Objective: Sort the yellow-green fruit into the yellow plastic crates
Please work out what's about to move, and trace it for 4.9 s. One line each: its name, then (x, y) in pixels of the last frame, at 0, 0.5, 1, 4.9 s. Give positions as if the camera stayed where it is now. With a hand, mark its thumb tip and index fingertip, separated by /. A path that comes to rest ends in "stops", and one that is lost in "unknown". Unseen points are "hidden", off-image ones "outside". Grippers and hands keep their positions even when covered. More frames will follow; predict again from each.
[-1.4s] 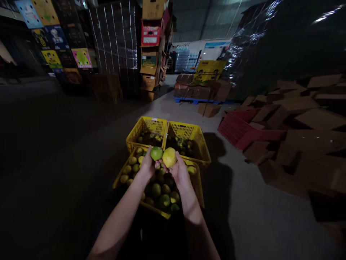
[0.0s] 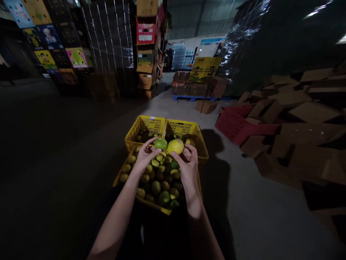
green citrus fruit: (161, 144) (159, 146) (158, 157) hidden
yellow citrus fruit: (176, 147) (172, 149) (169, 162) hidden
left hand: (162, 150)/(158, 139) (155, 144)/(157, 144) (156, 146)/(163, 145) unknown
right hand: (172, 152)/(181, 144) (178, 151)/(180, 148) (175, 150)/(167, 151) (193, 165)/(189, 165)

